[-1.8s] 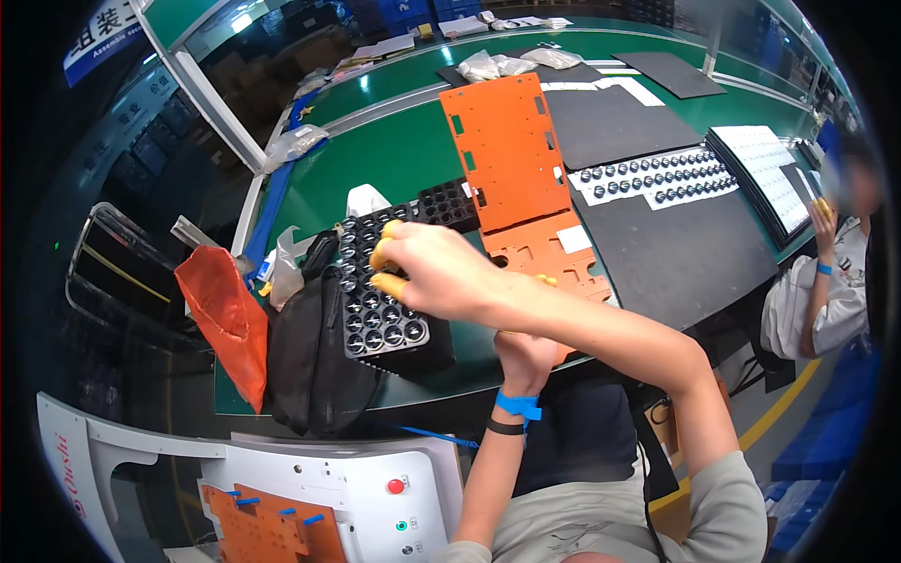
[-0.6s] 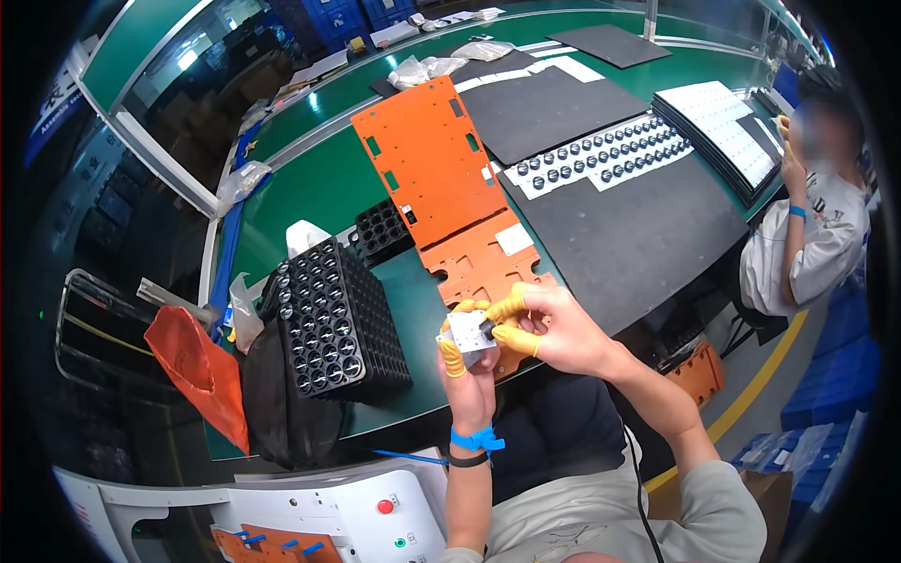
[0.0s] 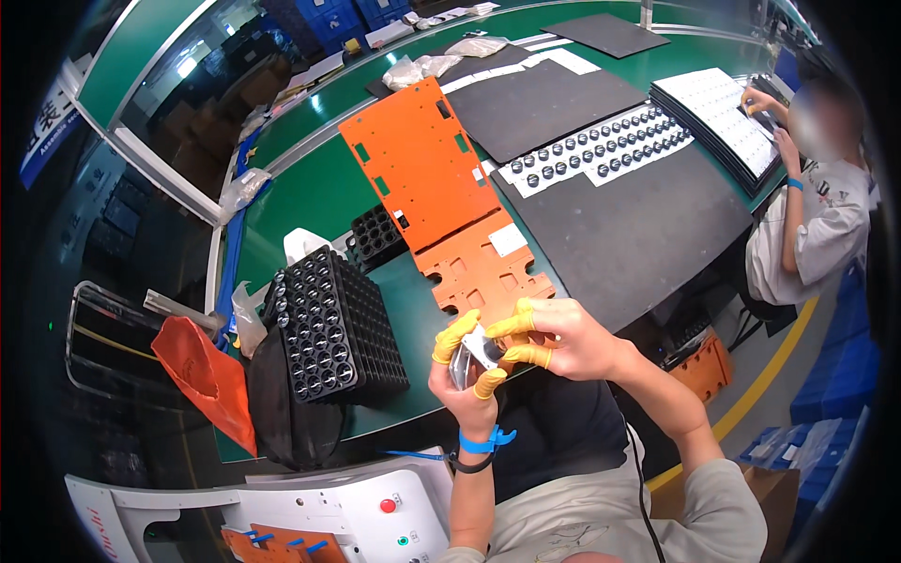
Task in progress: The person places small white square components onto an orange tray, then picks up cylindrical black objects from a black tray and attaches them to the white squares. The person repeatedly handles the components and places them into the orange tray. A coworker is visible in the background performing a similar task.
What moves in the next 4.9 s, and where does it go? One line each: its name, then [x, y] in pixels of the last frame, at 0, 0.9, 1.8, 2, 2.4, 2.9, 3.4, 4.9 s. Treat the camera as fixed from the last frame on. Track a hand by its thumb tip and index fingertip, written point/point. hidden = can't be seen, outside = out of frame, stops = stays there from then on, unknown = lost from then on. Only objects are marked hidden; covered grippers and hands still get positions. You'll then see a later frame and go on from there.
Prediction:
white square plate: [479, 346] [490, 346] [530, 271] stops
white square plate: hidden hidden hidden [464, 351] [447, 382] [445, 386] [450, 363] [480, 363]
stack of white square plates: [462, 366] [475, 365] [482, 348] [465, 355] [448, 385] [445, 387] [450, 367] [480, 374]
black cylindrical part: hidden hidden hidden hidden hidden hidden [457, 332] [491, 371]
left hand: [509, 375]/[466, 319] [509, 365]/[483, 326] [493, 330]/[499, 312] [478, 352]/[472, 312] [460, 385]/[456, 354] [419, 379]/[453, 360] [454, 370]/[452, 329] [445, 353]/[499, 345]
right hand: [511, 354]/[492, 333] [521, 368]/[513, 335] [541, 266]/[565, 272] [534, 256]/[550, 246] [314, 332]/[324, 304] [289, 328]/[306, 306] [469, 343]/[468, 316] [506, 381]/[495, 358]

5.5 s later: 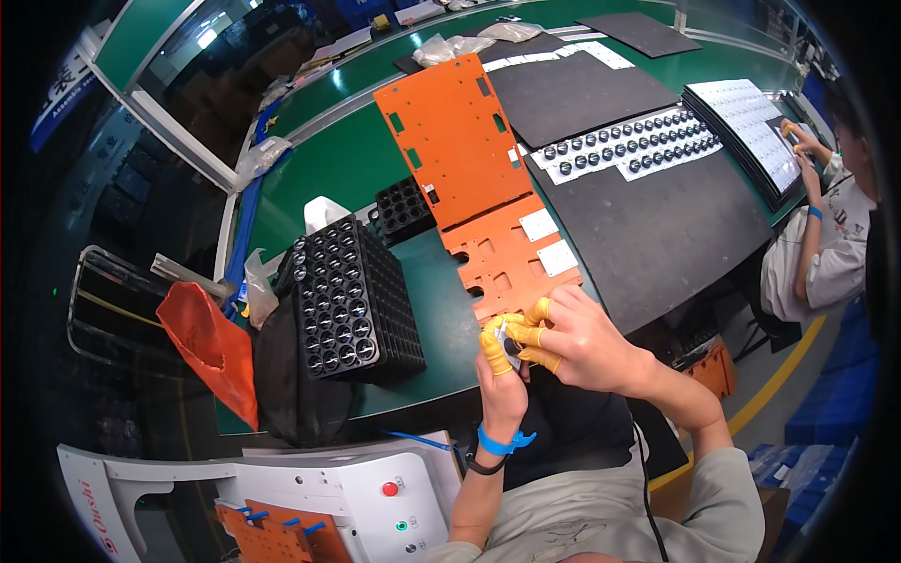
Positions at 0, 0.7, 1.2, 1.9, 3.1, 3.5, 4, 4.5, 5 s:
white square plate: [510, 345] [516, 351] [527, 333] [575, 291] [569, 302] [575, 293] stops
white square plate: hidden hidden hidden hidden [479, 346] [466, 365] [455, 365] [465, 370] [501, 363]
stack of white square plates: [505, 356] [509, 362] [512, 349] [517, 339] [480, 349] [468, 367] [457, 368] [463, 372] [485, 372]
black cylindrical part: [512, 345] [523, 354] [540, 335] hidden hidden hidden hidden hidden hidden
black cylindrical part: hidden hidden hidden hidden hidden hidden hidden [479, 361] [514, 358]
left hand: [479, 333]/[521, 322] [493, 337]/[521, 321] [519, 329]/[525, 310] [499, 318]/[528, 307] [482, 356]/[486, 330] [464, 365]/[478, 343] [459, 365]/[449, 338] [463, 389]/[460, 338] [515, 386]/[484, 331]
right hand: [537, 353]/[530, 341] [539, 367]/[524, 340] [549, 358]/[555, 329] [586, 285]/[594, 294] [556, 289]/[581, 288] [329, 288]/[342, 262] [305, 271]/[328, 254] [485, 379]/[484, 348] [524, 370]/[511, 343]

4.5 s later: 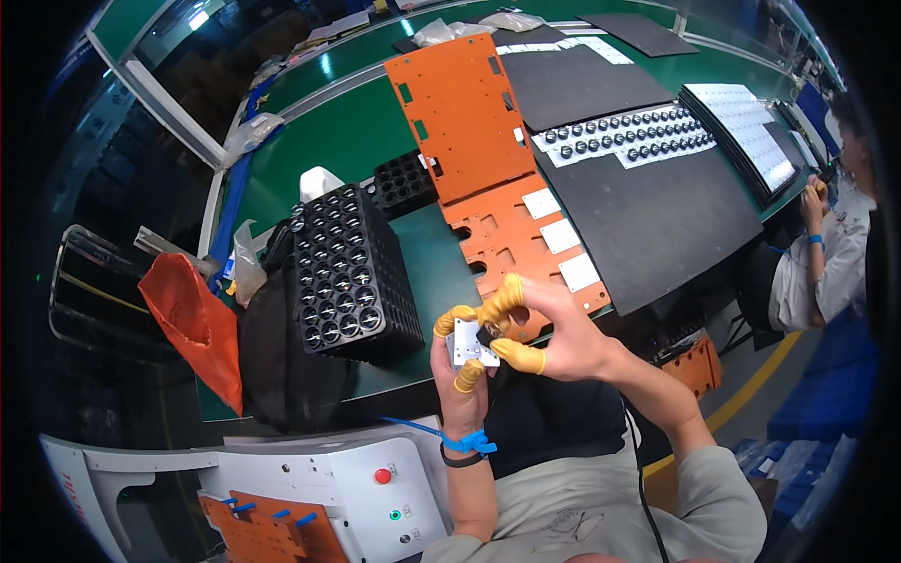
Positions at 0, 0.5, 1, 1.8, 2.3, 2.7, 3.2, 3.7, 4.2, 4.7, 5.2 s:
white square plate: [473, 343] [514, 333] [523, 326] [543, 348] [550, 355] [543, 346] [487, 314] [499, 306] stops
stack of white square plates: [469, 346] [492, 346] [507, 342] [518, 358] [522, 360] [503, 377] [456, 345] [472, 332] [464, 358] [470, 386] [454, 391]
black cylindrical part: [489, 334] [524, 331] [527, 334] [549, 356] [545, 349] [536, 342] hidden hidden hidden hidden hidden
left hand: [473, 363]/[464, 312] [527, 358]/[489, 306] [521, 337]/[517, 302] [560, 379]/[533, 319] [502, 352]/[547, 322] [534, 353]/[520, 335] [470, 324]/[459, 323] [484, 316]/[471, 320] [485, 351]/[458, 323] [476, 379]/[480, 344] [421, 400]/[453, 361]
right hand: [495, 352]/[494, 320] [533, 344]/[521, 315] [539, 349]/[532, 320] [563, 372]/[558, 345] [560, 361]/[549, 329] [552, 351]/[552, 331] [558, 334]/[552, 297] [566, 323]/[561, 293] [439, 315]/[430, 285] [295, 237]/[316, 214] [303, 265]/[328, 247]

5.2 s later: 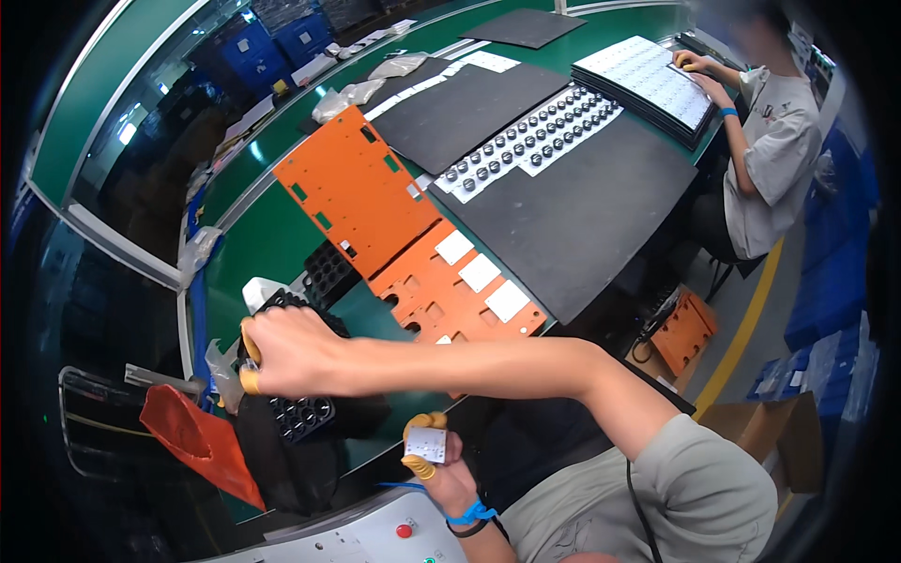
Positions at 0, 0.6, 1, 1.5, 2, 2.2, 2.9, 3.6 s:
white square plate: [425, 445] [449, 409] [464, 400] [473, 397] [473, 396] [475, 401] [483, 411] [462, 380]
stack of white square plates: [425, 446] [450, 414] [463, 407] hidden hidden hidden hidden [434, 424]
black cylindrical part: hidden [455, 372] [477, 394] [484, 402] [485, 395] [486, 403] [479, 406] hidden
left hand: [396, 463]/[417, 419] [404, 423]/[442, 384] [447, 418]/[454, 373] [446, 403]/[483, 370] [455, 393]/[481, 366] [463, 399]/[486, 372] [434, 411]/[488, 379] [454, 391]/[440, 384]
right hand: [257, 380]/[272, 358] [468, 387]/[460, 361] [495, 399]/[472, 380] [499, 401]/[479, 380] [502, 401]/[495, 379] [504, 406]/[499, 386] [492, 414]/[471, 387] [485, 389]/[474, 363]

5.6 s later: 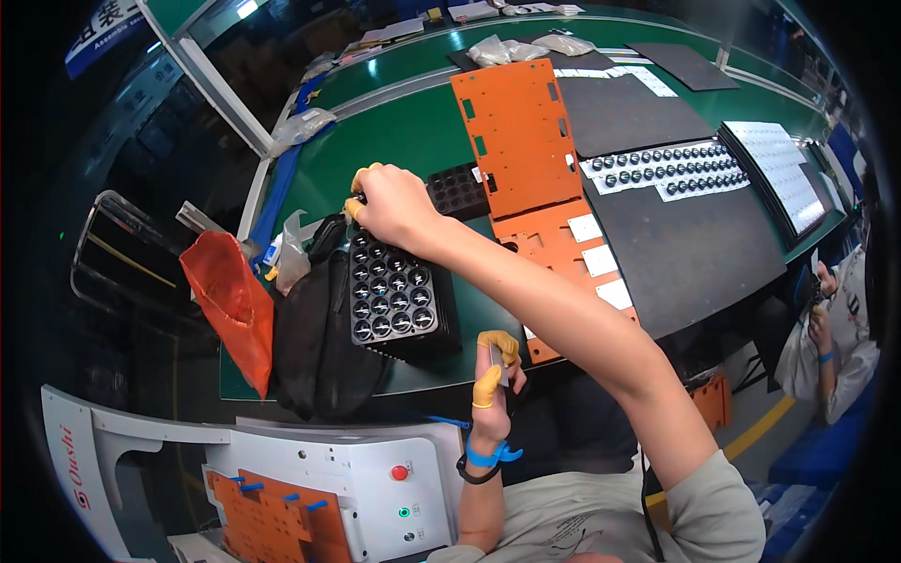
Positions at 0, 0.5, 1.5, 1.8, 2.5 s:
white square plate: [500, 366] [512, 356] [565, 362] [592, 370] [567, 298]
black cylindrical part: [358, 200] [524, 329] [572, 359] [586, 363] hidden
left hand: [496, 365]/[510, 341] [481, 356]/[517, 313] [539, 353]/[563, 329] [544, 343]/[588, 326] [564, 295]/[545, 298]
right hand: [355, 210]/[365, 194] [532, 345]/[524, 310] [580, 374]/[572, 344] [588, 373]/[584, 337] [608, 335]/[611, 285]

